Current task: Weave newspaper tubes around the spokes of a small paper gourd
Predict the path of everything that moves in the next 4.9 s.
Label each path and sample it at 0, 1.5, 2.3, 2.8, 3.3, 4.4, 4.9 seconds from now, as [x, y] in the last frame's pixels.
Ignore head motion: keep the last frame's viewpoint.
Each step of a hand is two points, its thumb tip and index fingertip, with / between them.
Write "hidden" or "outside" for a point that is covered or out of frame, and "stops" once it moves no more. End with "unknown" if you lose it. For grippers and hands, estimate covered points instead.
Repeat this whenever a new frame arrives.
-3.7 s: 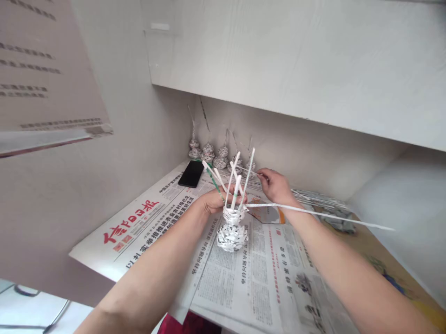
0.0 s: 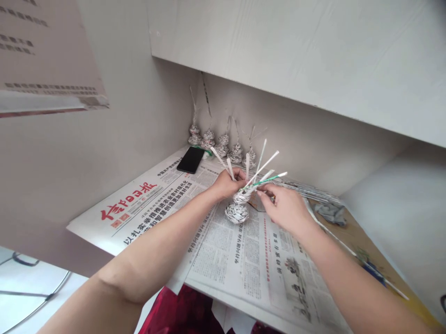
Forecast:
woven paper gourd with spokes: [238, 208] [241, 212] [242, 210] [243, 211] [245, 209] [257, 217] [259, 220]
long rolled newspaper tube: [317, 223] [315, 227] [324, 221] [333, 230] [337, 245] [376, 240] [363, 240]
left hand: [251, 183]/[245, 183] [254, 186]/[251, 187] [254, 184]/[250, 186] [255, 184]/[249, 186] [254, 183]/[250, 184] [266, 192]/[260, 190] [271, 195]/[260, 193]
right hand: [262, 192]/[257, 191] [258, 196]/[257, 196] [262, 198]/[257, 194] [263, 194]/[263, 196] [273, 192]/[272, 202] [271, 196]/[268, 197] [270, 198]/[267, 200]

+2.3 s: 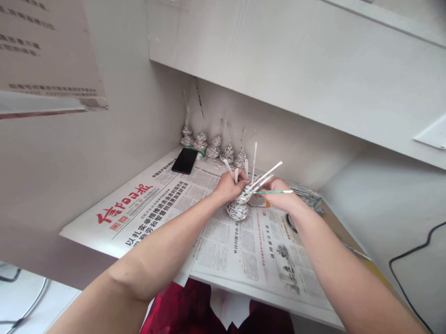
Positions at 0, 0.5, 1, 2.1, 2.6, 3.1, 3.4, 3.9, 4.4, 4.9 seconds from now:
woven paper gourd with spokes: [238, 206] [239, 206] [241, 205] [252, 211] [255, 213] [254, 213] stops
long rolled newspaper tube: [307, 210] [314, 216] [318, 227] [344, 221] [336, 222] [331, 224] [336, 222] [344, 214] [341, 212] [310, 202]
left hand: [249, 181]/[245, 183] [249, 182]/[244, 183] [248, 180]/[245, 181] [259, 188]/[253, 187] [264, 190]/[254, 189] [264, 195]/[256, 190] [262, 196]/[255, 193] [260, 197]/[257, 194] stops
right hand: [255, 194]/[251, 191] [257, 190]/[256, 192] [265, 187]/[265, 197] [264, 191]/[261, 192] [263, 193]/[260, 195] [263, 194]/[261, 196] [262, 194]/[261, 197] [291, 187]/[290, 179] [313, 184]/[300, 179] [260, 198]/[259, 198]

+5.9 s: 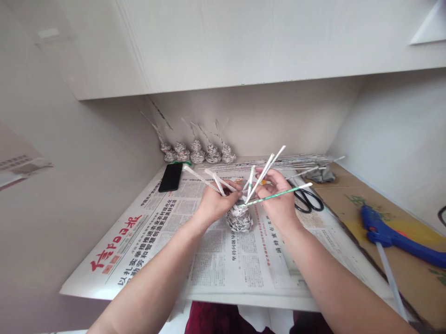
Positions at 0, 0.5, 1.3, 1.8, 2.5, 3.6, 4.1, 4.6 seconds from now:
woven paper gourd with spokes: [240, 217] [239, 217] [239, 217] [237, 213] [237, 212] [232, 215] stops
long rolled newspaper tube: [300, 173] [302, 182] [302, 183] [294, 181] [296, 180] [295, 180] stops
left hand: [243, 193]/[242, 191] [243, 194]/[242, 191] [240, 195]/[244, 194] [234, 192]/[239, 191] [231, 204]/[236, 190] [230, 191]/[231, 194] [229, 199]/[231, 193] [224, 199]/[230, 195]
right hand: [254, 183]/[256, 174] [254, 181]/[258, 176] [250, 182]/[253, 185] [240, 191]/[244, 188] [241, 191]/[245, 191] [237, 194]/[242, 197] [235, 198]/[239, 200] [236, 201]/[237, 203]

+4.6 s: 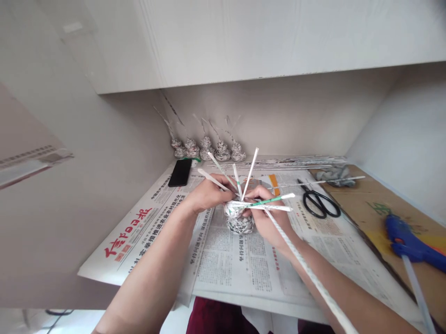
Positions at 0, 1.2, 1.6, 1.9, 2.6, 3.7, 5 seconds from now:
woven paper gourd with spokes: [239, 216] [241, 216] [240, 217] [243, 216] [245, 215] [251, 216] [251, 215]
long rolled newspaper tube: [310, 183] [314, 183] [313, 184] [316, 184] [351, 196] [361, 165] [350, 154]
left hand: [234, 198]/[241, 194] [243, 196]/[243, 190] [243, 194]/[240, 193] [241, 190]/[239, 190] [242, 190]/[241, 191] [247, 194]/[240, 192] [247, 196]/[248, 192]
right hand: [247, 200]/[247, 202] [245, 194]/[252, 198] [244, 199]/[250, 200] [247, 195]/[252, 198] [251, 193]/[255, 195] [253, 190]/[253, 190] [254, 195]/[250, 192]

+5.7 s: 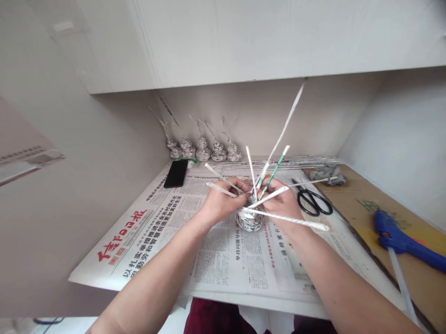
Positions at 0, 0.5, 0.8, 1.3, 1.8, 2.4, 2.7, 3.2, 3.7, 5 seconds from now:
long rolled newspaper tube: [280, 139] [336, 154] [339, 151] [345, 176] [348, 180] [349, 172] [345, 179] [345, 239] [328, 258] [314, 271]
left hand: [250, 195]/[247, 194] [246, 196]/[250, 194] [252, 195]/[251, 195] [252, 199]/[253, 195] [249, 197]/[254, 193] [257, 199]/[250, 199] [258, 201]/[252, 192] [256, 197]/[252, 189] [247, 187]/[239, 192] [245, 186]/[238, 191]
right hand: [251, 193]/[254, 190] [255, 191]/[255, 184] [255, 184]/[259, 185] [258, 186]/[262, 183] [258, 185]/[263, 182] [258, 185]/[262, 184] [257, 188]/[258, 183] [256, 203]/[258, 189] [252, 201]/[251, 198] [257, 205]/[245, 208]

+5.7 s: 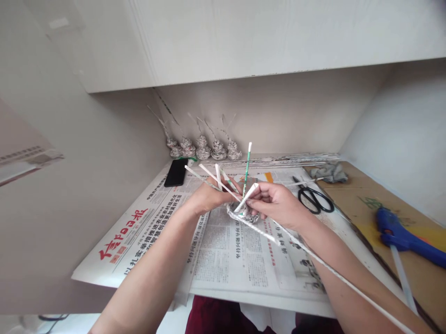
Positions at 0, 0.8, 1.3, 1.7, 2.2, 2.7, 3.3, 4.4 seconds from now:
woven paper gourd with spokes: [245, 209] [246, 208] [244, 207] [235, 204] [239, 208] [242, 211] stops
long rolled newspaper tube: [324, 263] [317, 260] [317, 257] [293, 190] [303, 185] [305, 184] [310, 186] [310, 185]
left hand: [244, 199]/[242, 193] [244, 196]/[240, 192] [239, 194]/[242, 191] [231, 184]/[231, 182] [238, 188]/[238, 187] [241, 189]/[241, 188] [245, 190]/[245, 188] [241, 191]/[254, 191]
right hand: [246, 202]/[247, 200] [250, 188]/[254, 191] [250, 188]/[248, 189] [269, 173]/[260, 175] [248, 189]/[248, 190] [247, 191]/[253, 189] [251, 186]/[256, 188] [254, 189]/[251, 182]

